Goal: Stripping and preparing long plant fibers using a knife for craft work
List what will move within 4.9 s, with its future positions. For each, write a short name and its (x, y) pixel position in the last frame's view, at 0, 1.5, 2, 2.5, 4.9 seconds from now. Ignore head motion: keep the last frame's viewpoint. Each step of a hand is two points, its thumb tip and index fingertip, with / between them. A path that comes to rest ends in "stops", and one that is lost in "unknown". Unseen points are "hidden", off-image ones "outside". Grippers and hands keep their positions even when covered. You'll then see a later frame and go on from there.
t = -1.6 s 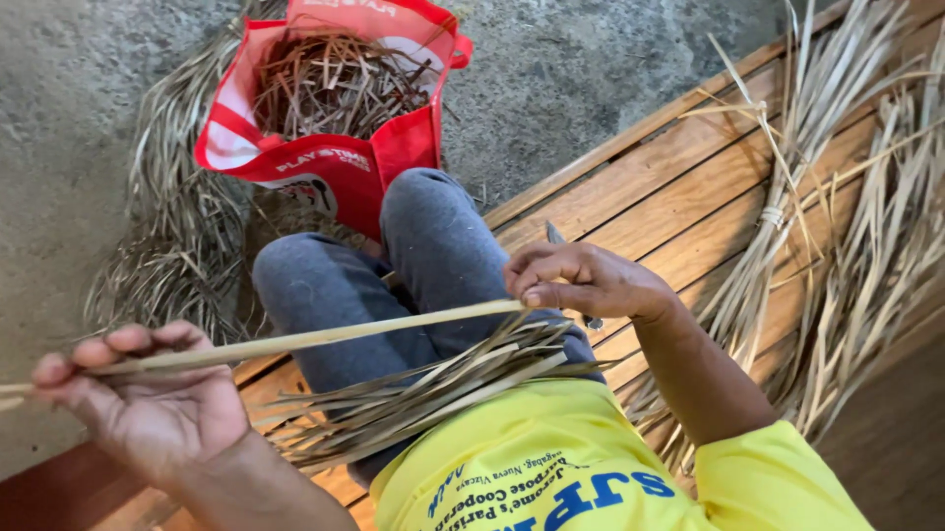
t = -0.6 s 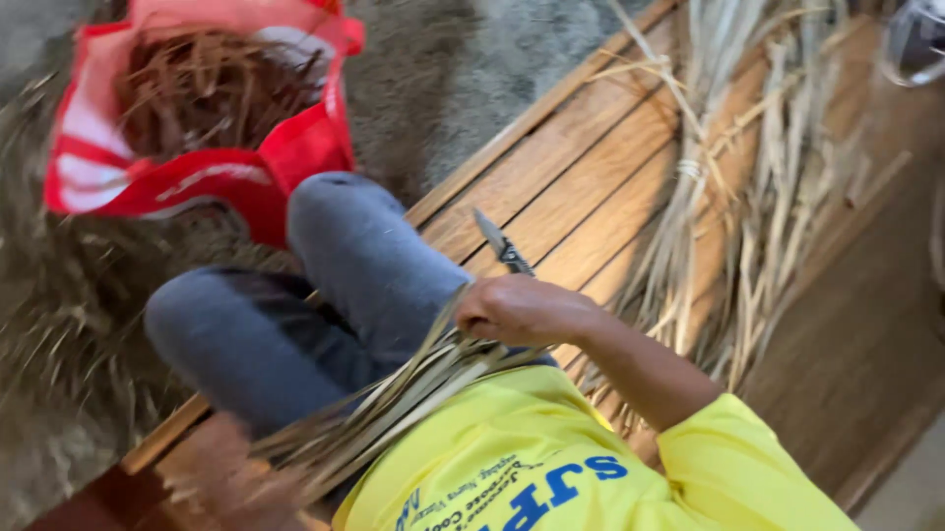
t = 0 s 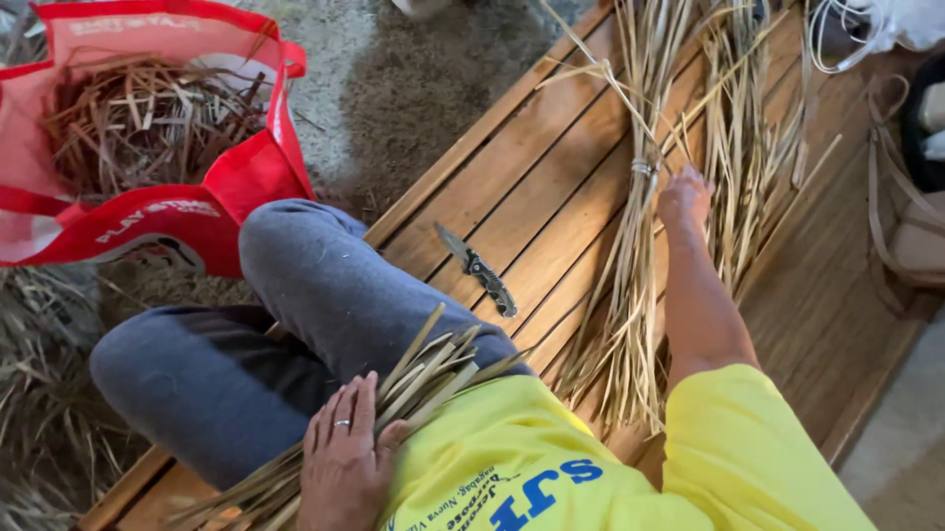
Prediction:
long tapered fiber strip: hidden (618, 252) (558, 274) (644, 319) (811, 241)
left hand: (402, 427)/(370, 377) (317, 426)/(282, 378) (383, 407)/(394, 369) (537, 385)/(546, 367) (563, 426)/(590, 362)
right hand: (671, 185)/(671, 178) (620, 260)/(627, 274) (595, 360)/(594, 369) (753, 270)/(751, 250) (920, 248)/(909, 224)

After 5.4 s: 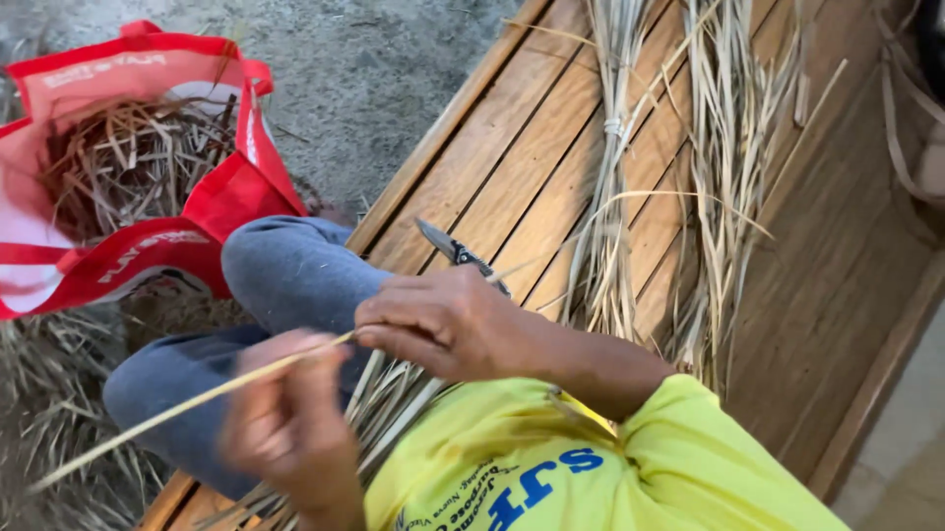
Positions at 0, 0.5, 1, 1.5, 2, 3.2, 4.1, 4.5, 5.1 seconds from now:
folding knife with dark handle: (462, 257) (462, 257) (477, 255) (479, 228) (386, 350) (315, 323) (335, 284) (306, 305) (375, 283)
long tapered fiber strip: (303, 355) (252, 321) (123, 303) (166, 300) (84, 371) (261, 317) (288, 276) (308, 283) (240, 323)
left hand: (312, 341)/(325, 349) outside (73, 411)/(85, 411) (95, 369)/(115, 369) (73, 366)/(108, 373) (222, 342)/(232, 344) (115, 366)/(158, 348) (271, 317)/(283, 315) (112, 383)/(102, 396)
right hand: (364, 341)/(362, 338) (577, 177)/(569, 181) (479, 248)/(494, 228) (486, 243)/(476, 220) (367, 363)/(369, 369) (258, 308)/(276, 327) (294, 268)/(308, 286) (282, 316)/(300, 322) (336, 265)/(346, 278)

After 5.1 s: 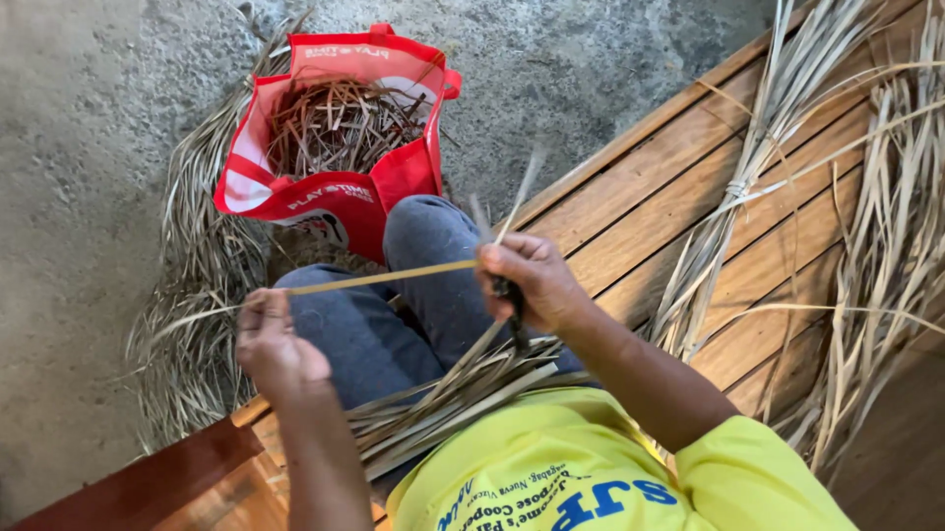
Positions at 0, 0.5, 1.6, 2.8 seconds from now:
folding knife with dark handle: (502, 280) (618, 241) (424, 290) (620, 242)
long tapered fiber strip: (387, 276) (342, 266) (435, 286) (258, 267)
left hand: (276, 291)/(268, 297) (221, 295)/(213, 302) (392, 307)/(399, 297) (62, 301)/(76, 277)
right hand: (484, 253)/(486, 267) (609, 193)/(603, 216) (409, 301)/(416, 296) (605, 200)/(606, 219)

